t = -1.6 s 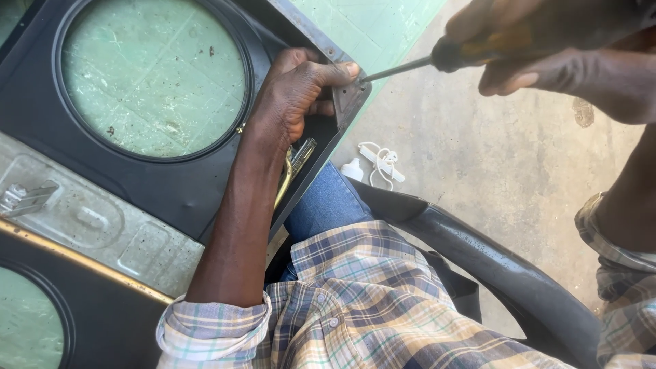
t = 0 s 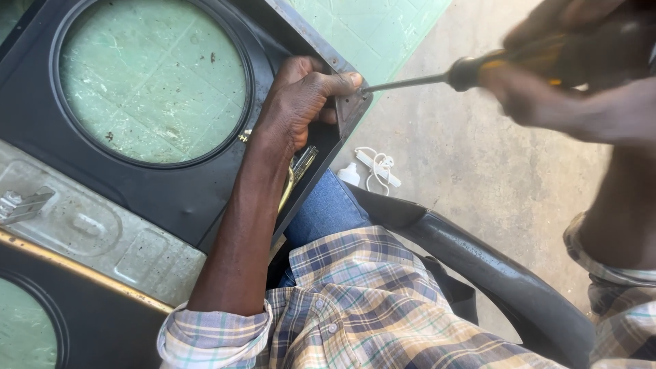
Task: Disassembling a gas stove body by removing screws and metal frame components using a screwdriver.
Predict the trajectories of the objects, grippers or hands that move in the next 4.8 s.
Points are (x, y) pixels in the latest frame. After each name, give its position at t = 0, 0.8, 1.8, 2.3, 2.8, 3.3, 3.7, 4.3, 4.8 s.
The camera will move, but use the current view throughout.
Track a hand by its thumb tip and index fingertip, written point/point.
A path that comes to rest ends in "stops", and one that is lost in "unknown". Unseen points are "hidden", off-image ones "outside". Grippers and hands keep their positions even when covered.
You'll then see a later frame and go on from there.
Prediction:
black and yellow screwdriver: (472, 72) (474, 55) (483, 60) (488, 63) (480, 56) (472, 82) (471, 89) (480, 74) (497, 33)
left hand: (358, 77)/(353, 76) (357, 76)/(351, 73) (356, 77)/(345, 70) (358, 78)/(353, 72) (354, 79)/(344, 75) (358, 84)/(361, 83) (357, 83)/(361, 81) (357, 81)/(361, 78) (325, 34)/(313, 90)
right hand: (498, 84)/(537, 38) (505, 61)/(519, 72) unknown

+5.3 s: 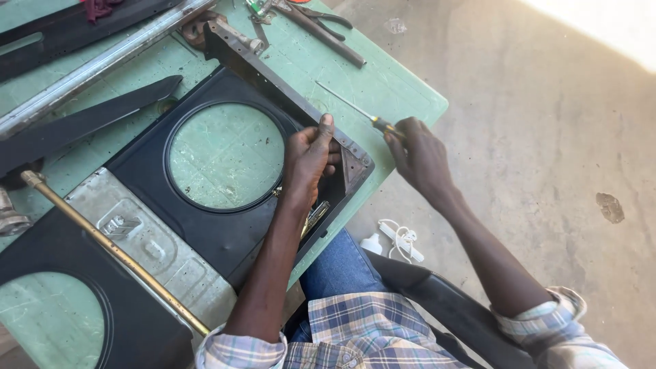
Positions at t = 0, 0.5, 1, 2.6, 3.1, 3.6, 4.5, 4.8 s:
black and yellow screwdriver: (373, 120) (357, 126) (348, 123) stops
left hand: (329, 118)/(334, 135) (333, 126)/(333, 133) (320, 143)/(319, 147) outside outside (132, 126)/(138, 114) (318, 119)/(313, 135) (331, 129)/(331, 135)
right hand: (387, 138)/(396, 133) (368, 148)/(379, 136) (331, 159)/(335, 146) unknown

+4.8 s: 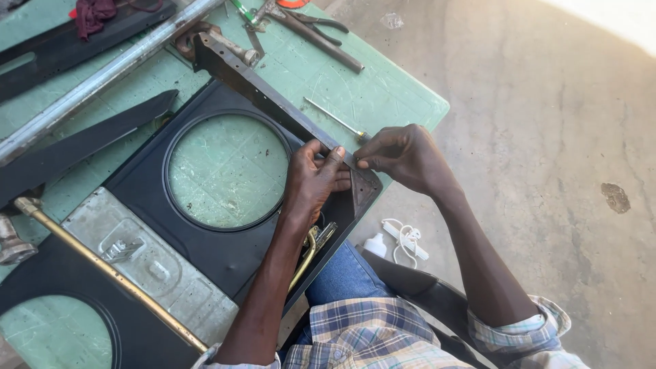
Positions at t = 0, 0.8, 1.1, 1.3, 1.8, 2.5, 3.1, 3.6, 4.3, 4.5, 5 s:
black and yellow screwdriver: (358, 134) (358, 134) (358, 134) (358, 134) (358, 134) (358, 134) (358, 134) (358, 134) (358, 134) (358, 134) (373, 132)
left hand: (342, 146)/(341, 150) (344, 149)/(342, 150) (346, 152)/(347, 157) (347, 153)/(351, 161) (354, 162)/(350, 163) (348, 162)/(349, 162) (346, 163)/(349, 161) (348, 154)/(347, 160) (354, 154)/(352, 162) (352, 155)/(354, 162) (347, 160)/(344, 158)
right hand: (353, 163)/(349, 157) (354, 164)/(347, 160) (353, 167)/(350, 157) (350, 168)/(349, 158) (354, 173)/(348, 166) (346, 166)/(349, 160) (356, 167)/(348, 159) (361, 163)/(353, 159) (359, 157)/(355, 158) (373, 149)/(369, 147) (398, 147)/(399, 134)

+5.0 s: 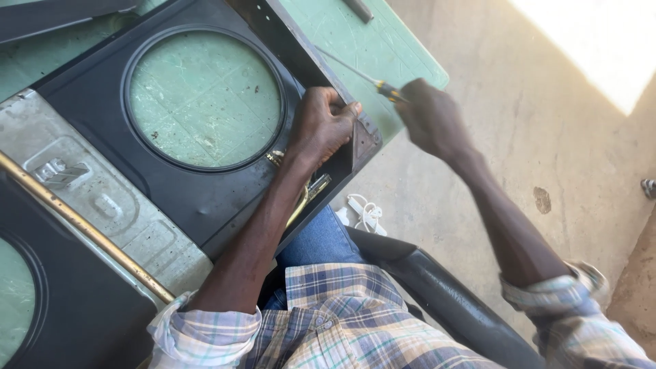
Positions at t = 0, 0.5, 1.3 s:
black and yellow screwdriver: (379, 86) (511, 86) (479, 86)
left hand: (355, 106)/(348, 106) (361, 103)/(361, 109) (359, 99)/(360, 113)
right hand: (402, 107)/(405, 94) (564, 92)/(563, 79) (527, 85)/(528, 70)

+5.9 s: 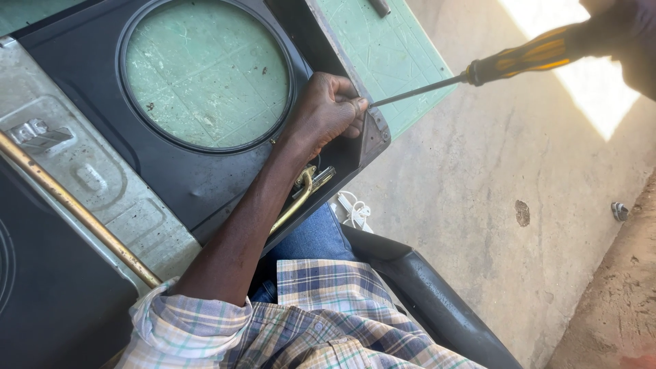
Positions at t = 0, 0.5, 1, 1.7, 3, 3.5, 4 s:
black and yellow screwdriver: hidden hidden (475, 63) (477, 67) (473, 92) (468, 81) (468, 90)

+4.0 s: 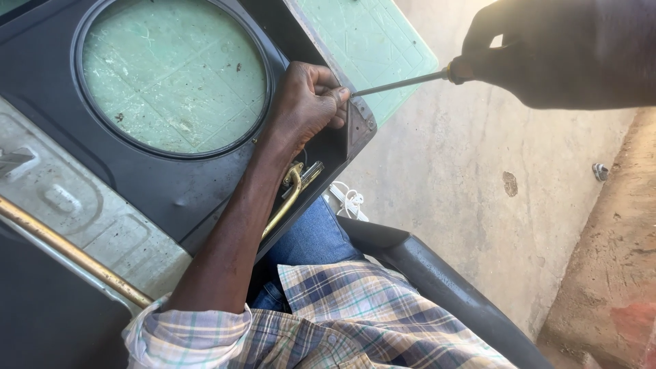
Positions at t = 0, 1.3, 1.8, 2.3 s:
black and yellow screwdriver: (451, 73) (358, 64) (366, 58) (366, 58)
black gas stove body: (90, 182) (90, 182) (161, 178) (141, 177)
left hand: (352, 89)/(353, 98) outside unknown
right hand: (467, 58)/(472, 72) (375, 93)/(374, 69) (375, 101)/(381, 66) (370, 100)/(381, 61)

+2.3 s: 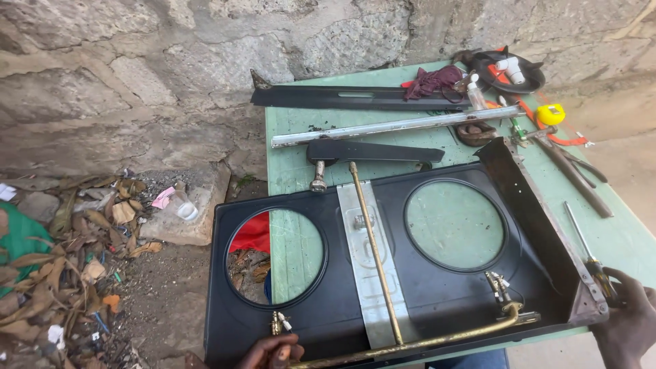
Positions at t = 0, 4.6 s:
black gas stove body: (387, 261) (370, 259)
right hand: (585, 296)/(607, 271) (591, 254)/(586, 249)

